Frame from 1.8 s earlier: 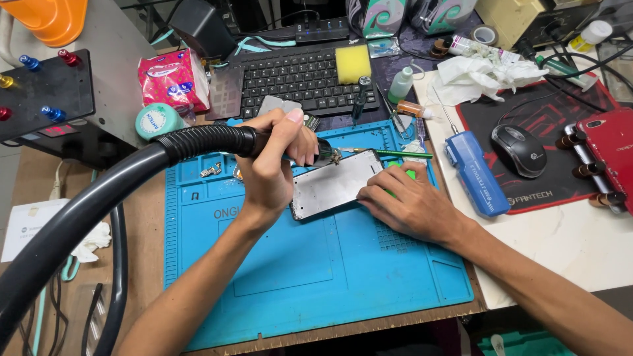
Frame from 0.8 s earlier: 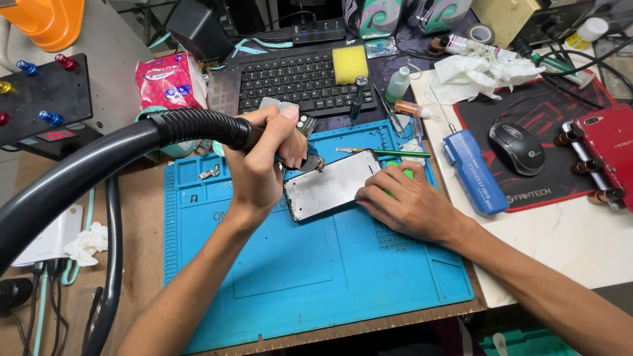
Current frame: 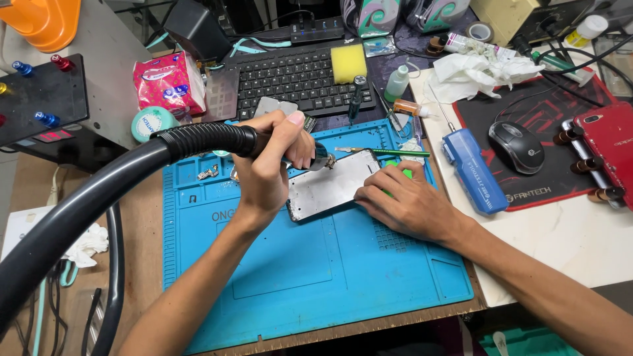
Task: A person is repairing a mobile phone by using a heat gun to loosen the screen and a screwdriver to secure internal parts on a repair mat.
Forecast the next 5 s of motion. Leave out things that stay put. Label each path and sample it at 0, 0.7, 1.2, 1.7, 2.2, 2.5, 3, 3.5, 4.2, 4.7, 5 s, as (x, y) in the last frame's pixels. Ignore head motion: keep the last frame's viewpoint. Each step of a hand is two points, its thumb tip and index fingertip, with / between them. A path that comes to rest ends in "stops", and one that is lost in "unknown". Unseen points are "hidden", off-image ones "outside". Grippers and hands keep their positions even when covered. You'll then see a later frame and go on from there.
black hot air gun with hose: (263, 144) (266, 148) (269, 149) (272, 148) (276, 148) (271, 160) (252, 179) (248, 187) (247, 188) (238, 186) (240, 185)
left hand: (302, 115)/(296, 162) (305, 117)/(302, 165) (305, 118)/(306, 164) (307, 117)/(309, 162) (311, 115)/(313, 162) (305, 121)/(307, 172) (277, 144)/(280, 190) (276, 152)/(280, 198) (277, 153)/(277, 201) (267, 151)/(269, 200) (268, 151)/(271, 199)

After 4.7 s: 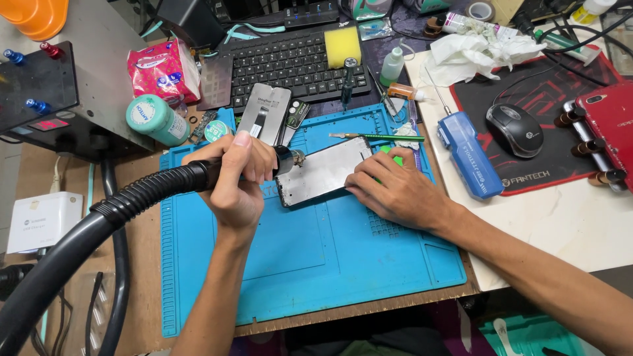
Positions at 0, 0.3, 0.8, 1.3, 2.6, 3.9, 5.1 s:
black hot air gun with hose: (222, 170) (223, 169) (233, 170) (237, 169) (254, 164) (274, 160) (268, 162)
left hand: (250, 135)/(253, 184) (251, 134)/(256, 182) (260, 136)/(263, 182) (261, 137)/(268, 181) (262, 133)/(278, 173) (279, 130)/(296, 171) (274, 130)/(291, 172)

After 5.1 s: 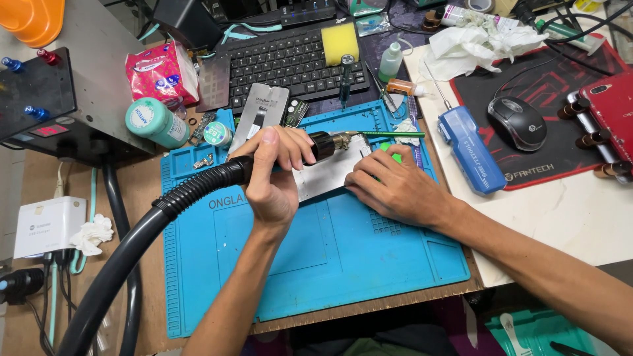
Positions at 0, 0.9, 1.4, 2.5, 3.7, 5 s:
black hot air gun with hose: (265, 163) (248, 167) (239, 167) (228, 166) (222, 167) (239, 167)
left hand: (271, 130)/(289, 172) (256, 134)/(272, 178) (251, 134)/(266, 179) (244, 132)/(259, 179) (238, 132)/(251, 180) (258, 135)/(268, 181)

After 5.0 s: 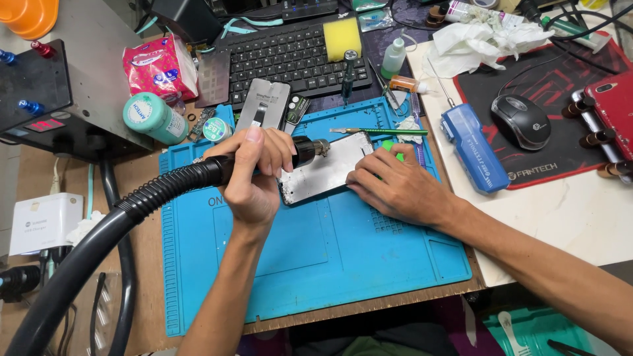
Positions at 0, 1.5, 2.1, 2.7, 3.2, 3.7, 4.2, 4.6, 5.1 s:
black hot air gun with hose: (240, 164) (261, 163) (185, 174) outside outside outside outside outside outside
left hand: (260, 131)/(270, 178) (283, 133)/(292, 178) (161, 162)/(199, 167) outside outside outside outside outside outside/(34, 159)
right hand: (351, 183)/(355, 181) (350, 183)/(355, 181) (347, 188)/(354, 188) (219, 277)/(220, 264) (147, 292)/(136, 286) (157, 292)/(148, 266) (172, 302)/(190, 261) (186, 276)/(204, 246) (188, 284)/(190, 258)

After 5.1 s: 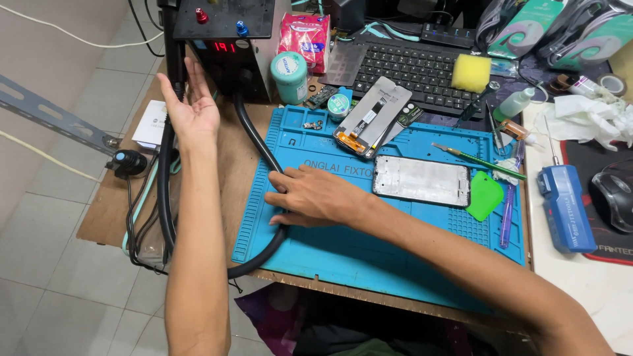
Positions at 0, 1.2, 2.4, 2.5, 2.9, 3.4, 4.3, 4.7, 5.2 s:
black hot air gun with hose: (172, 40) (253, 53) stops
silver phone frame with black rim: (421, 181) (422, 182) (509, 146) (507, 150) (477, 150) (474, 141) (424, 134) (428, 145) (421, 147)
blue electric rotary tool with metal rod: (566, 209) (566, 209) (566, 209) (566, 209) (568, 208) (581, 177) (518, 178) (507, 189) (504, 192)
left hand: (161, 72)/(182, 72) (384, 213)/(390, 157) (541, 170)/(527, 100) (534, 155)/(520, 97) (484, 128)/(479, 93) (477, 99)/(488, 73) (418, 83)/(442, 76) (430, 92)/(450, 86) (425, 91)/(448, 93)
right hand: (272, 223)/(280, 202) (446, 191)/(454, 182) (549, 177)/(576, 152) (546, 181)/(575, 155) (545, 186)/(586, 175) (562, 162)/(596, 148) (500, 190)/(506, 154) (490, 200)/(499, 168) (488, 204)/(494, 174)

